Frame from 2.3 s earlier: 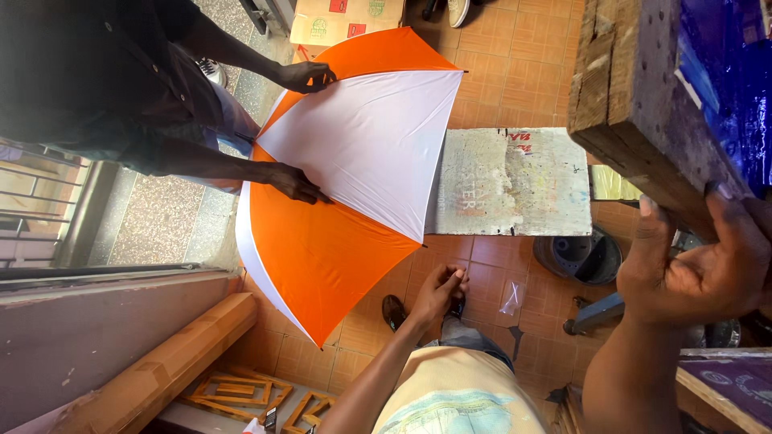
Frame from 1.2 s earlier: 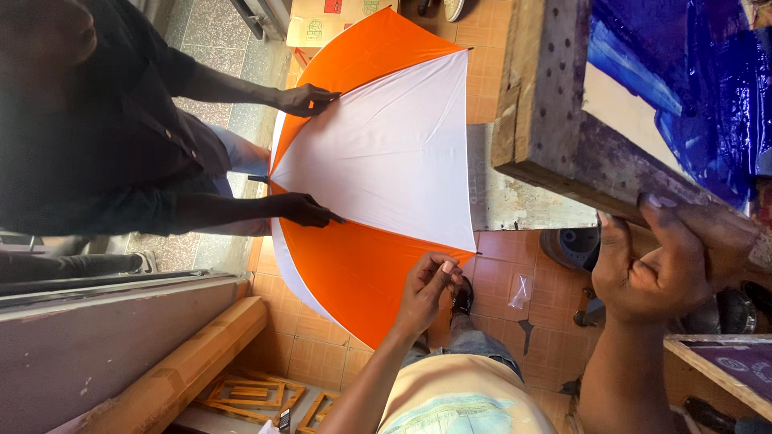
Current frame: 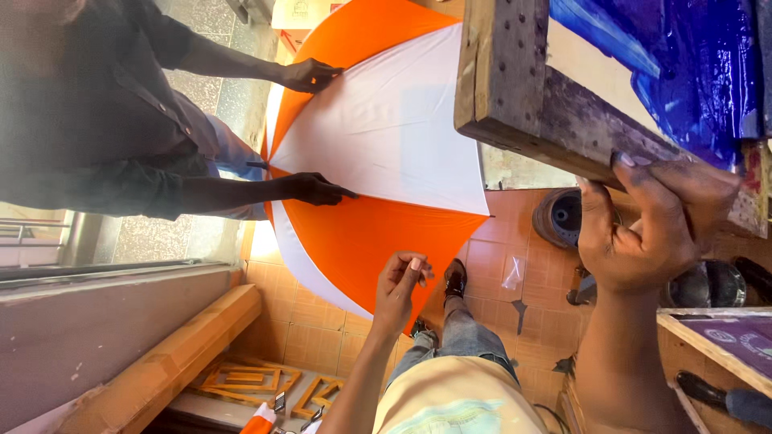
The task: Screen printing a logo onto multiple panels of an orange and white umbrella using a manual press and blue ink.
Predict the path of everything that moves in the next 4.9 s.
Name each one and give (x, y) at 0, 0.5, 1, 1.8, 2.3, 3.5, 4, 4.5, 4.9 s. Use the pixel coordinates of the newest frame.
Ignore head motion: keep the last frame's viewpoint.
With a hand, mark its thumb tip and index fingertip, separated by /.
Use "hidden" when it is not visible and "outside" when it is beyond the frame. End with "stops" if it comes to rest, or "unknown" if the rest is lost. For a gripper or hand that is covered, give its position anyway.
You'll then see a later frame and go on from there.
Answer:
wooden printing screen with blue ink: (639, 78) (637, 82) (633, 85) (576, 88) (537, 120) (527, 144) (517, 144) stops
grey-green squeegee: hidden hidden hidden (726, 65) (726, 65) (514, 65) (456, 83) (485, 124) (473, 79)
left hand: (415, 261)/(424, 261) (412, 259)/(422, 260) (413, 259)/(423, 261) (367, 217)/(398, 210) (384, 198)/(394, 219) (386, 214)/(395, 237) (395, 229)/(402, 250) stops
right hand: (593, 183)/(619, 173) (602, 188)/(636, 171) (595, 189)/(629, 181) (515, 190)/(526, 194) (549, 194)/(539, 206) (529, 109)/(531, 99) (480, 109)/(464, 95) (508, 145)/(488, 134) (491, 105)/(476, 95)

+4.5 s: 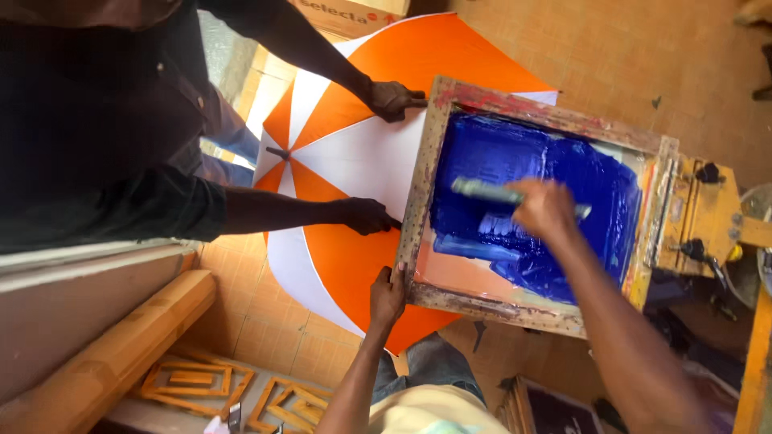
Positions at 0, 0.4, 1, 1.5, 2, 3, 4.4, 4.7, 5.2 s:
wooden printing screen with blue ink: (537, 209) (536, 205) (531, 210) (538, 209) (577, 210) outside outside outside outside
grey-green squeegee: (519, 198) (513, 142) (543, 229) (646, 227) (729, 251) stops
left hand: (399, 262)/(401, 281) (400, 263)/(399, 283) (390, 262)/(395, 281) (387, 273)/(392, 275) (392, 288)/(396, 307) (441, 362)/(443, 382) (429, 368)/(431, 386) stops
right hand: (524, 205)/(506, 187) (514, 155)/(502, 141) (545, 237)/(531, 216) (629, 225)/(655, 216) (485, 338)/(495, 326) outside outside outside outside

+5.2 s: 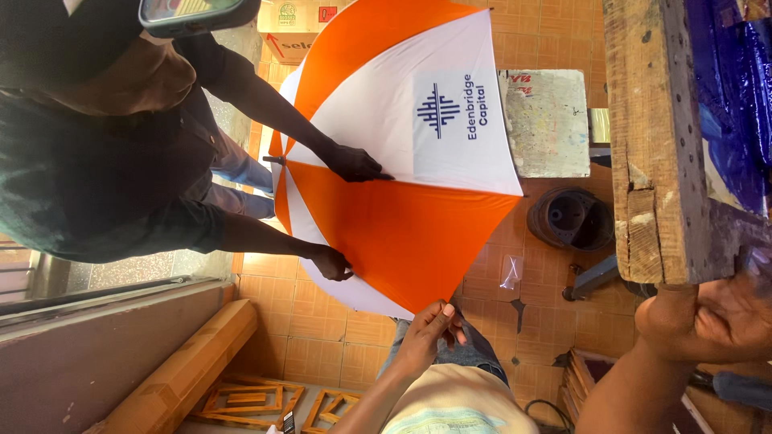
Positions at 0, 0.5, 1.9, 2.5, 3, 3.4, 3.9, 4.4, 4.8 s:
wooden printing screen with blue ink: (706, 127) (701, 129) (695, 137) (700, 130) (689, 125) (695, 128) (684, 120) (665, 114) (541, 130)
left hand: (451, 307)/(461, 324) (451, 306)/(460, 325) (447, 302)/(453, 321) (445, 297)/(451, 318) (446, 298)/(449, 316) (449, 293)/(455, 309) (449, 292)/(453, 309) (437, 283)/(440, 301) (386, 232)/(403, 238)
right hand: (694, 234)/(712, 229) (689, 239)/(710, 225) (682, 257)/(723, 278) (678, 245)/(714, 247) (666, 249)/(702, 267) (664, 250)/(717, 269) (635, 251)/(680, 259) (610, 257)/(638, 275) (472, 268)/(467, 271)

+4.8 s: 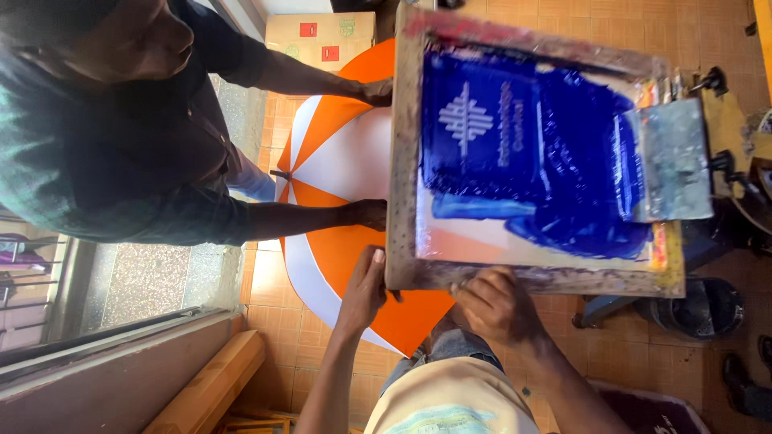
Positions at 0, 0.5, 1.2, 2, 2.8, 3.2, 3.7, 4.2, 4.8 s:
wooden printing screen with blue ink: (531, 157) (515, 168) (508, 158) (498, 157) (502, 157) (503, 157) (508, 157) (506, 165) (551, 118)
grey-green squeegee: (671, 160) (628, 164) (561, 136) (454, 163) (462, 133) (469, 194) (609, 149) (618, 146) (618, 146)
left hand: (378, 252)/(396, 259) (388, 241)/(387, 258) (388, 231)/(392, 250) (388, 234)/(393, 252) (392, 240)/(391, 257) (386, 237)/(390, 254) (383, 246)/(396, 255) (377, 247)/(389, 257) (397, 276)/(432, 293)
right hand: (462, 291)/(457, 293) (643, 145)/(667, 157) (563, 152)/(570, 149) (468, 182)/(450, 169) (463, 151)/(453, 136) (477, 210)/(460, 200) (598, 159)/(614, 150) (556, 176)/(556, 161) (480, 290)/(492, 274)

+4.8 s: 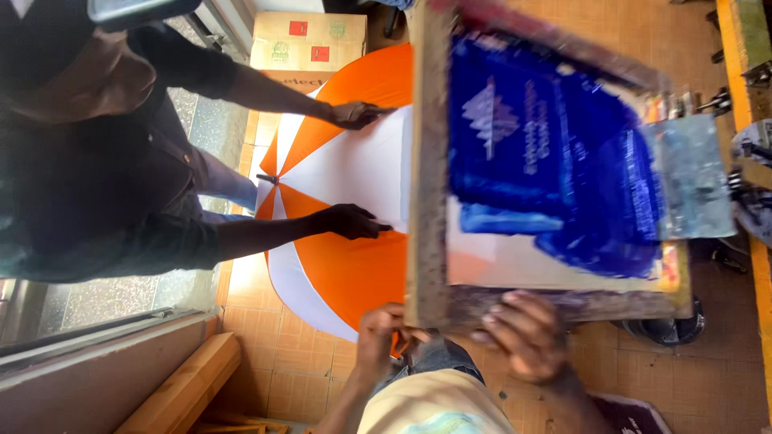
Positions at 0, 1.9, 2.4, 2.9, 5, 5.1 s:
wooden printing screen with blue ink: (549, 169) hidden (692, 199) (702, 197) (704, 212) (694, 212)
left hand: (393, 314)/(426, 329) (438, 344)/(454, 353) (437, 343)/(453, 353) (440, 340)/(456, 349) stops

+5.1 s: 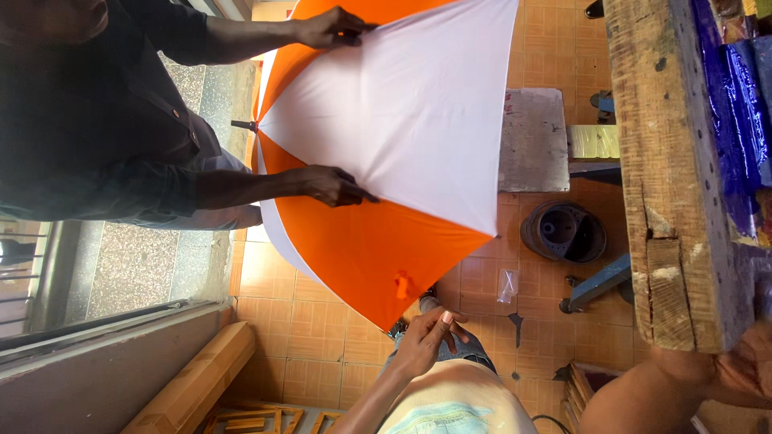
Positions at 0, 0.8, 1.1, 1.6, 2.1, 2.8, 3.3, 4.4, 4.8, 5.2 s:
wooden printing screen with blue ink: (700, 169) (705, 174) (704, 174) (700, 173) (700, 163) (530, 140) (507, 157) (498, 142) stops
grey-green squeegee: hidden hidden hidden hidden hidden (677, 134) (620, 142) (513, 90) (447, 71) (438, 62)
left hand: (449, 311)/(466, 324) (450, 312)/(466, 324) (449, 312)/(466, 323) (448, 313)/(464, 325) (449, 315)/(466, 325) (370, 249)/(394, 251) (384, 228)/(387, 248) (385, 218)/(389, 241) stops
right hand: outside (677, 330)/outside (720, 329)/(750, 334) (698, 317)/outside (714, 282)/(737, 296) (465, 293)/(462, 287) (617, 139)/(647, 134) (525, 118)/(526, 109) (466, 95)/(458, 85) (448, 88)/(432, 74)

